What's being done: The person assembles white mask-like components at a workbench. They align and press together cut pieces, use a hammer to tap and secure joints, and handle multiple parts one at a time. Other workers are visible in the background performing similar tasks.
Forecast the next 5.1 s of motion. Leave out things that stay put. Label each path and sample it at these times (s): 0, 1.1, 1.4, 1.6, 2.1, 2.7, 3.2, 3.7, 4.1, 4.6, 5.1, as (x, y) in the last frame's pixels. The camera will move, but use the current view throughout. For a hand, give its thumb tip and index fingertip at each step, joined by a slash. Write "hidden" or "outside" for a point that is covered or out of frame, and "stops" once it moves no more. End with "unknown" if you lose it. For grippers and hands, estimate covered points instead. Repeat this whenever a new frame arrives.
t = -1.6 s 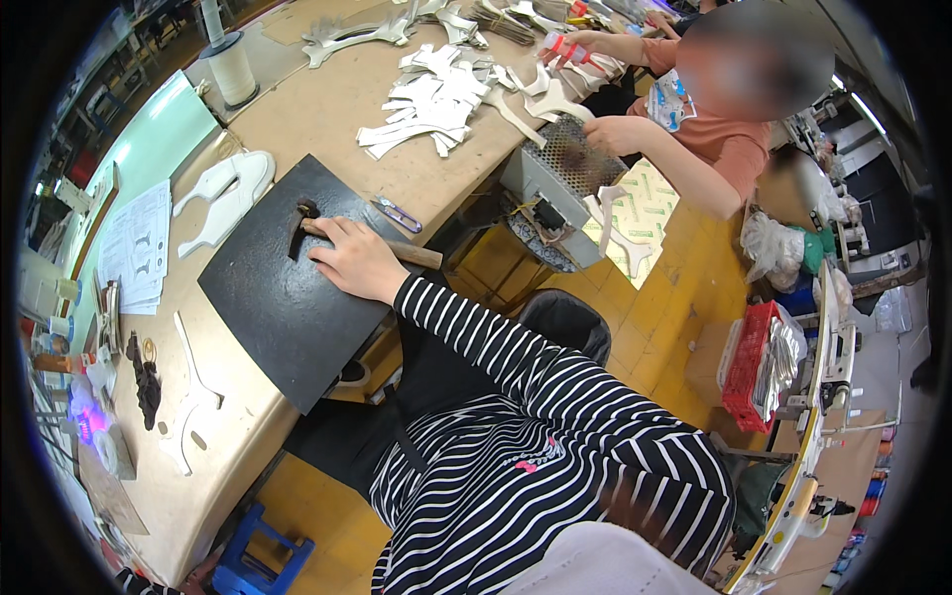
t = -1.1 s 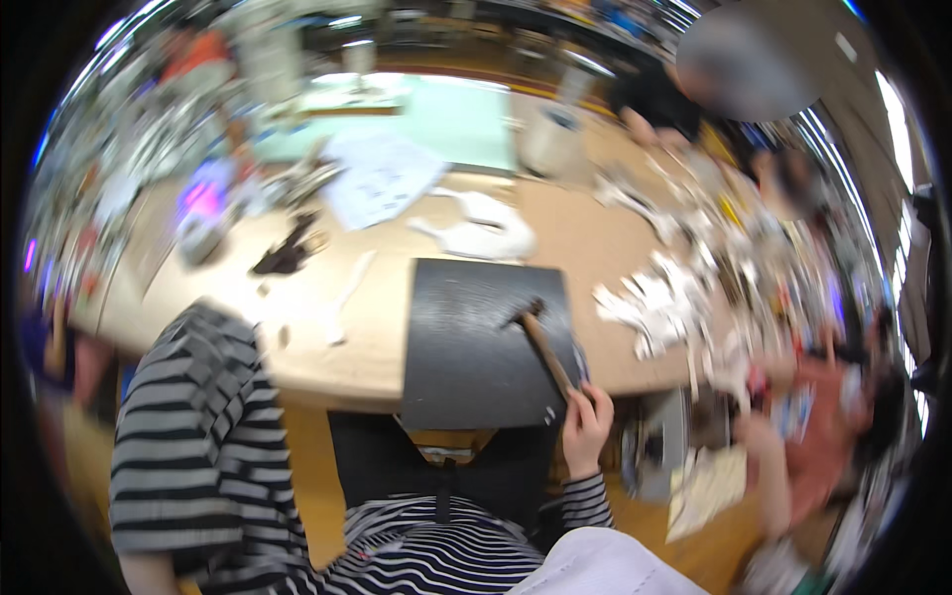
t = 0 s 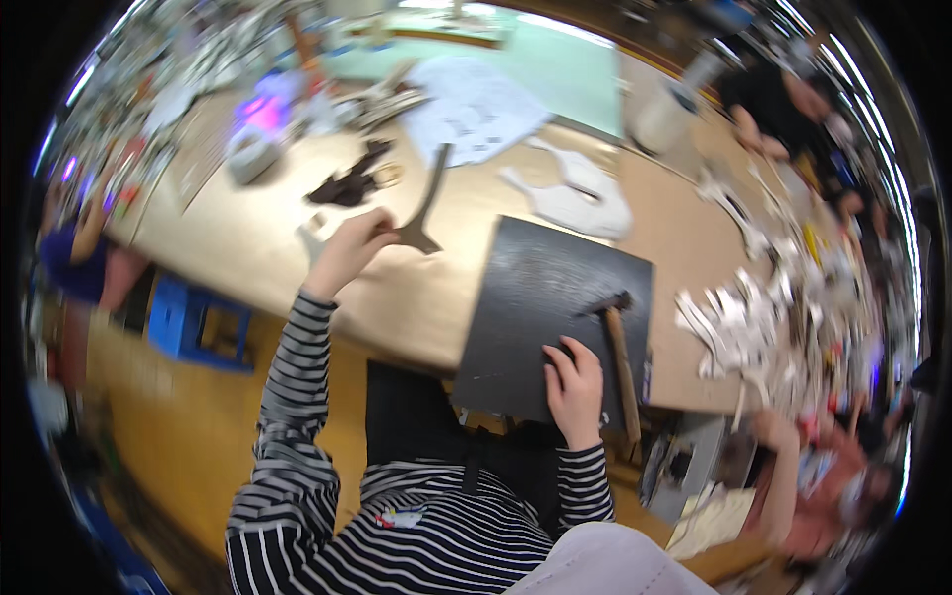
joined white double-forked piece: (399, 234) (798, 228) (850, 296) stops
white piece with wide stem and short fork: (689, 523) (689, 523) (689, 523) (689, 523) (689, 523) (689, 523) (689, 523) (689, 523) (689, 523) (689, 523) (685, 501)
left hand: (393, 239)/(391, 229) (553, 313)/(557, 302) (549, 317)/(554, 302) (549, 316)/(553, 301) (547, 315)/(552, 300) (542, 297)/(546, 280) (571, 257)/(571, 255) stops
right hand: (552, 368)/(552, 349) (745, 226)/(774, 237) (677, 327)/(683, 314) (668, 386)/(674, 374) (708, 349)/(728, 352) (650, 347)/(663, 337) (653, 346)/(656, 339) (655, 345)/(655, 340) (654, 345)/(654, 340) (704, 427)/(718, 431) (675, 506)/(683, 514)

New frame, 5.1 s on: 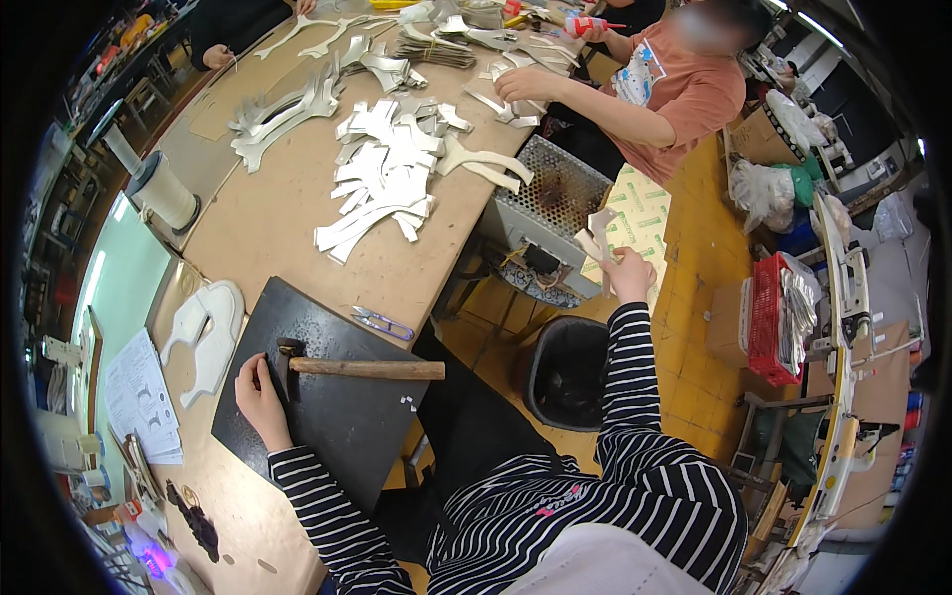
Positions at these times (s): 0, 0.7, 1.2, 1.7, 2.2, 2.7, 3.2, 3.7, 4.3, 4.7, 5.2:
white piece with wide stem and short fork: (598, 253) (594, 249) (594, 248) (564, 260) (257, 494) (266, 492) (258, 495) (269, 515) (297, 536) (301, 496) (298, 494)
white Y-shaped piece with long thin tail: (598, 229) (598, 229) (600, 227) (591, 197) (296, 408) (330, 419) (311, 442) (296, 435) stops
purple thread snips: (384, 323) (384, 323) (384, 323) (384, 323) (384, 323) hidden hidden hidden (414, 274) (329, 447) (319, 461)
left hand: (259, 362)/(259, 355) (260, 360)/(260, 354) (261, 360)/(261, 354) (247, 369)/(248, 361) (276, 487)/(263, 470) (312, 472)/(297, 459) (302, 466)/(292, 458) (305, 468)/(286, 461) (302, 470)/(274, 459) (310, 479)/(275, 477) (309, 479)/(280, 474)
right hand: (600, 266)/(616, 254) (600, 263)/(612, 257) (600, 263)/(610, 260) (576, 238)/(577, 239) (315, 438)/(304, 432) (337, 421)/(323, 395) (313, 433)/(305, 420) (377, 291)/(379, 271) (408, 279)/(407, 266) (326, 450)/(319, 443) (309, 469)/(323, 471)

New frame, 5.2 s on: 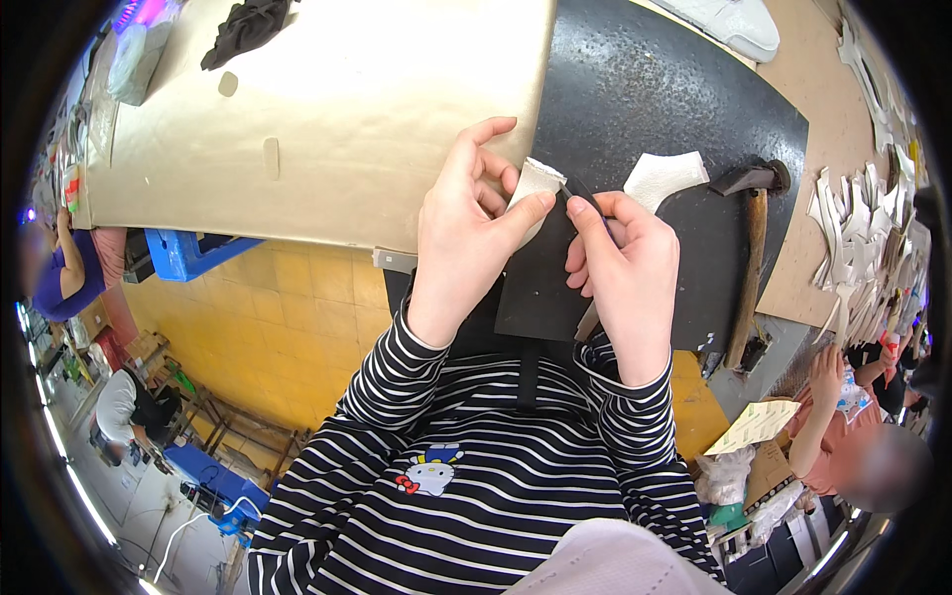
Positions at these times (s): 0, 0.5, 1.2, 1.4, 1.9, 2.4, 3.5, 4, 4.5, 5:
white piece with wide stem and short fork: (524, 198) (526, 197) (549, 142) (550, 155) (512, 118) (534, 132) stops
white Y-shaped piece with long thin tail: (649, 181) (649, 181) (638, 183) (640, 181) (660, 291) (632, 208) (622, 202) stops
purple thread snips: (583, 208) (611, 210) (788, 276) stops
left hand: (544, 199)/(509, 126) (540, 196)/(506, 135) (575, 160)/(599, 133) (568, 181)/(581, 162) (620, 292)/(631, 277) (582, 186)/(594, 152) (582, 191)/(591, 161) stops
right hand: (575, 203)/(570, 221) (620, 209)/(617, 204) (666, 200)/(699, 145) (658, 199)/(681, 148) (671, 298)/(722, 209) (645, 214)/(653, 191) (638, 204)/(660, 186) stops

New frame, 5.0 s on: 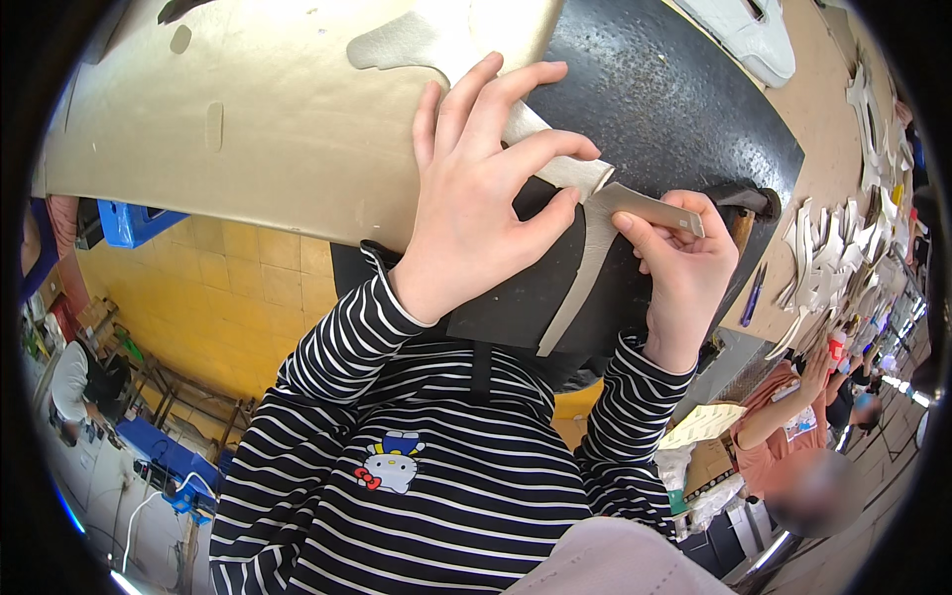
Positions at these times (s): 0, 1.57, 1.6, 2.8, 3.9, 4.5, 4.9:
right hand: (617, 214)/(644, 200) (613, 215)/(640, 204) (613, 217)/(640, 205) (617, 194)/(631, 181) (622, 180)/(628, 169) (614, 177)/(623, 172) (615, 174)/(624, 171)

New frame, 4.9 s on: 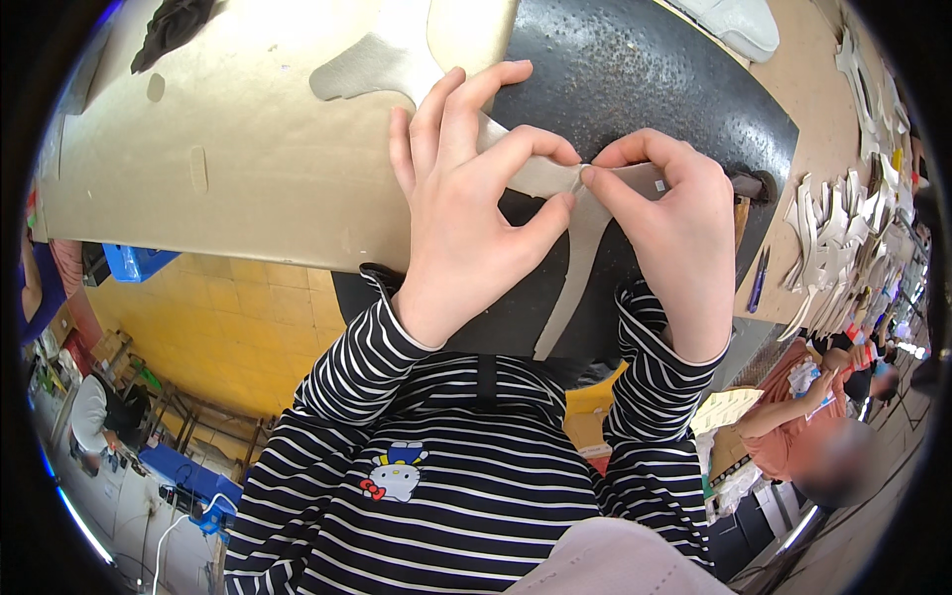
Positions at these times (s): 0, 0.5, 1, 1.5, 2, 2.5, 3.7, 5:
wooden-handled hammer: (741, 214) (741, 214) (741, 214) (741, 214) (733, 238) (691, 340) (672, 302) (708, 352)
white piece with wide stem and short fork: (488, 134) (485, 133) (480, 132) (490, 138) (454, 126) (461, 127) stops
left hand: (547, 199)/(557, 169) (544, 199)/(557, 167) (554, 195)/(554, 165) (555, 196)/(564, 169) (526, 216)/(549, 189) (526, 209)/(556, 171) stops
right hand: (601, 173)/(611, 168) (597, 173)/(604, 170) (601, 174)/(614, 152) (596, 156)/(618, 118) (718, 248)/(755, 218) (657, 321)/(673, 284) (631, 310)/(645, 277) (655, 345)/(661, 316)

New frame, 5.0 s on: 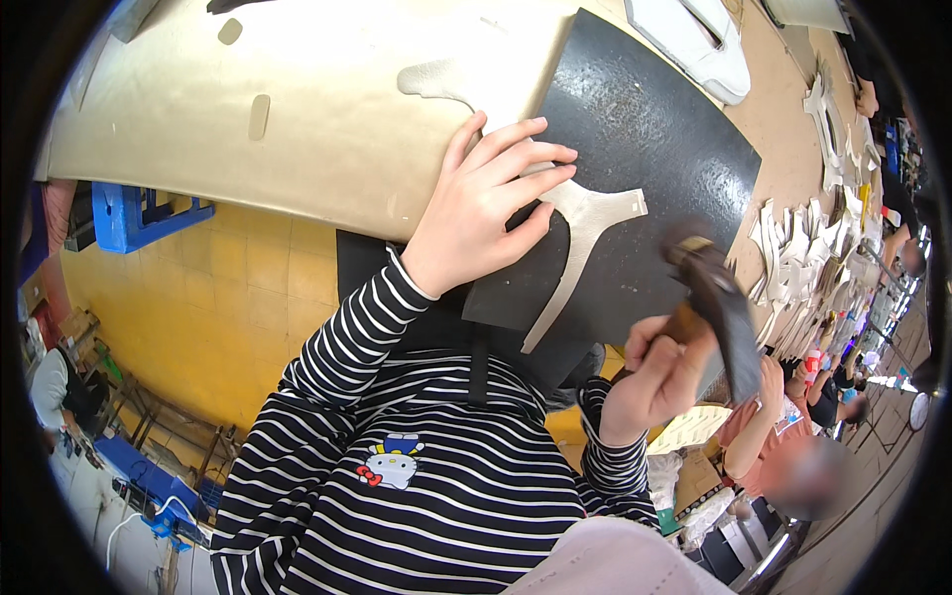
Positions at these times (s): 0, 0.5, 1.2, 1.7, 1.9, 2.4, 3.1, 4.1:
wooden-handled hammer: (692, 315) (622, 239) (633, 236) (659, 324) (620, 281) (723, 286) (755, 335) (755, 335)
white piece with wide stem and short fork: (498, 131) (497, 129) (497, 126) (488, 126) (491, 130) (530, 227) (639, 413) (633, 402)
white Y-shaped piece with long thin tail: (591, 214) (585, 221) (586, 219) (585, 213) (579, 210) (612, 173) (689, 339) (670, 335)
left hand: (538, 204)/(567, 176) (538, 203)/(569, 171) (534, 204)/(567, 171) (529, 199)/(562, 167) (535, 196)/(572, 165) (586, 204)/(584, 172) (677, 369)/(677, 342) (660, 371)/(663, 338)
right hand: (646, 316)/(649, 292) (618, 271)/(636, 229) (626, 272)/(638, 240) (613, 315)/(630, 281) (602, 298)/(626, 256) (709, 319)/(731, 304) (681, 378)/(674, 365) (661, 371)/(662, 360)

